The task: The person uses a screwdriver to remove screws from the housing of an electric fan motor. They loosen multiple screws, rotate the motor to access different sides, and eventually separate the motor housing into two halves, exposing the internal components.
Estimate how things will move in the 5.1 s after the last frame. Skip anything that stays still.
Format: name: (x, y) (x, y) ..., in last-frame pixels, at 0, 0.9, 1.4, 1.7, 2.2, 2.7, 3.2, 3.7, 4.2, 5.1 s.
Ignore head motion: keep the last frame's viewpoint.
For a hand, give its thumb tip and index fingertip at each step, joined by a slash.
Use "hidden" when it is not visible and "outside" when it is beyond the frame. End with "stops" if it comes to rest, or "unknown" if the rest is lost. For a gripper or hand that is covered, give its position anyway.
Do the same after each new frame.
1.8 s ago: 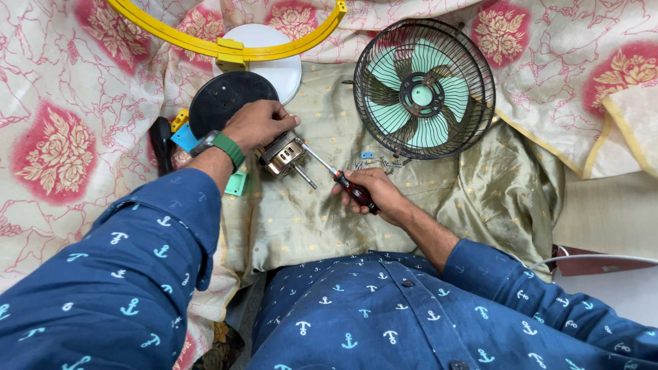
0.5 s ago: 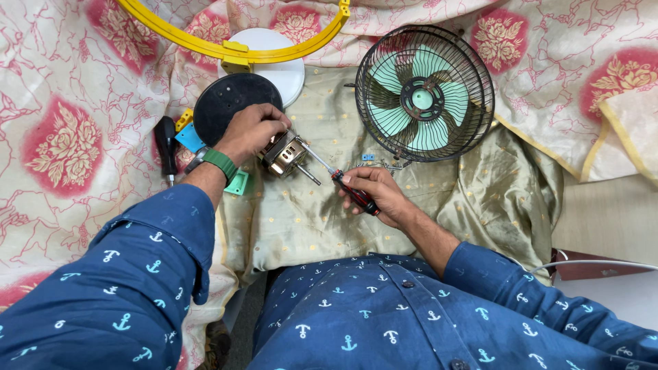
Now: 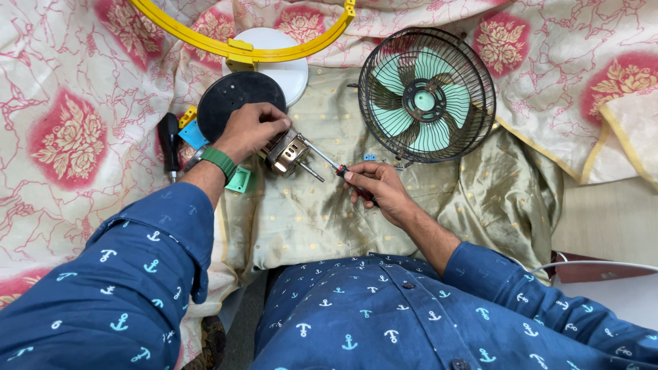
red and black screwdriver: (340, 171) (340, 166) (340, 168) (337, 165) (335, 164) (341, 163) (366, 156) (370, 155) (359, 153) (316, 133)
left hand: (287, 121)/(285, 123) (287, 121)/(280, 120) (284, 126)/(278, 124) (286, 123)/(275, 123) (278, 125)/(275, 124) (280, 122)/(274, 121) (293, 113)/(288, 113) (339, 160)/(345, 145) (303, 158)/(276, 132) (303, 157)/(277, 132)
right hand: (349, 177)/(345, 177) (348, 176)/(345, 173) (347, 177)/(345, 172) (355, 160)/(346, 173) (346, 170)/(343, 168) (353, 166)/(348, 167) (347, 161)/(355, 173) (349, 158)/(348, 163) (341, 163)/(344, 167) (297, 145)/(300, 142)

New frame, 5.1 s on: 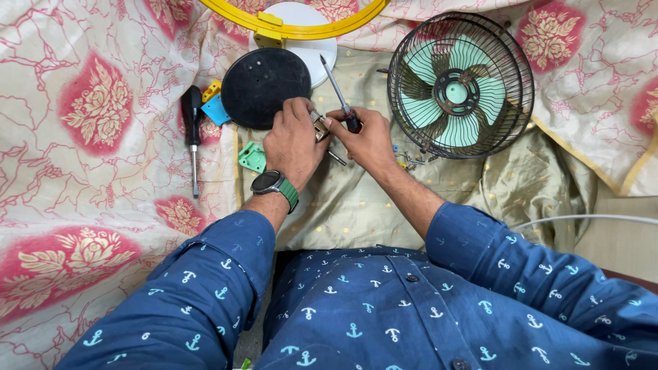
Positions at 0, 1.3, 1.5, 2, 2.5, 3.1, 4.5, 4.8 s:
red and black screwdriver: (347, 111) (398, 144) (378, 148) (379, 142) (377, 138) (376, 142) (326, 135) (332, 129)
motor housing with red wire coils: (306, 125) (311, 118) (306, 119) (311, 138) (330, 150) (303, 128) stops
metal motor end cover with rotor: (320, 131) (322, 126) (319, 127) (313, 128) (332, 142) (316, 134) (315, 143) (321, 142)
long silver screw: (323, 120) (348, 136) stops
left hand: (330, 135)/(308, 107) (330, 136)/(300, 101) (329, 135)/(293, 103) (302, 117)/(318, 126) (329, 133)/(330, 139) (325, 138)/(292, 116) (304, 165)/(321, 112) (304, 157)/(318, 120)
right hand: (327, 122)/(330, 119) (378, 142)/(375, 161) (357, 149)/(354, 166) (360, 142)/(352, 152) (353, 141)/(348, 143) (358, 144)/(351, 151) (305, 168)/(329, 117) (315, 165)/(329, 122)

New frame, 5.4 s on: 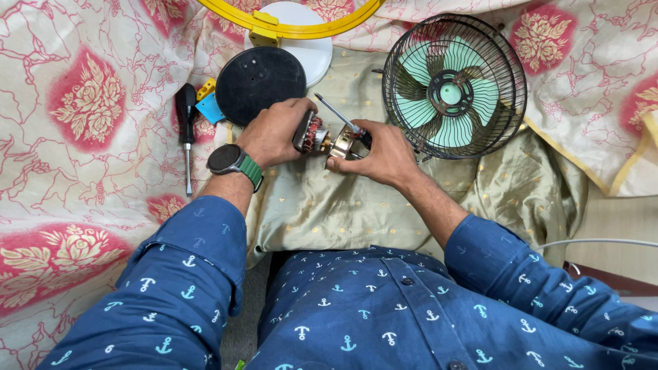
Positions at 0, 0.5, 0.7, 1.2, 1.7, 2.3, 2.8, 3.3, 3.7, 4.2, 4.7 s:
red and black screwdriver: (354, 127) (388, 126) (391, 126) (399, 128) (400, 130) (386, 143) (389, 132) (398, 131) (389, 131) (396, 140) (390, 143)
metal motor end cover with rotor: (341, 144) (359, 143) (359, 139) (364, 138) (368, 144) (356, 143) (350, 129) (348, 124) (350, 130) (345, 137) (350, 138)
left hand: (304, 150)/(311, 110) (307, 154)/(291, 110) (315, 160)/(293, 120) (326, 164)/(303, 119) (319, 166)/(302, 121) (336, 122)/(327, 127) (358, 132)/(341, 109) (344, 123)/(333, 103) (309, 106)/(332, 118) (321, 121)/(344, 122) (374, 143)/(348, 110)
right hand: (334, 169)/(351, 135) (362, 138)/(371, 150) (367, 129)/(371, 147) (370, 133)/(375, 146) (371, 138)/(377, 150) (374, 136)/(369, 153) (353, 158)/(366, 120) (376, 139)/(377, 117) (364, 141)/(365, 135) (357, 150)/(356, 148) (369, 146)/(364, 157)

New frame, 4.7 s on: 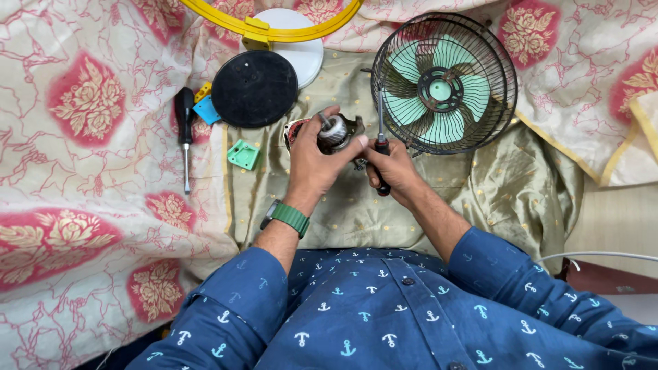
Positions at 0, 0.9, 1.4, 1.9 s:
red and black screwdriver: (381, 140) (417, 135) (417, 135) (395, 139)
metal motor end cover with rotor: (340, 137) (380, 147) (382, 138) (359, 137)
left hand: (363, 141)/(337, 108) (379, 140)/(375, 151) (381, 122)/(373, 147) (349, 127)/(351, 128)
right hand: (360, 143)/(357, 155) (398, 132)/(390, 142) (400, 127)/(391, 147) (380, 131)/(370, 156)

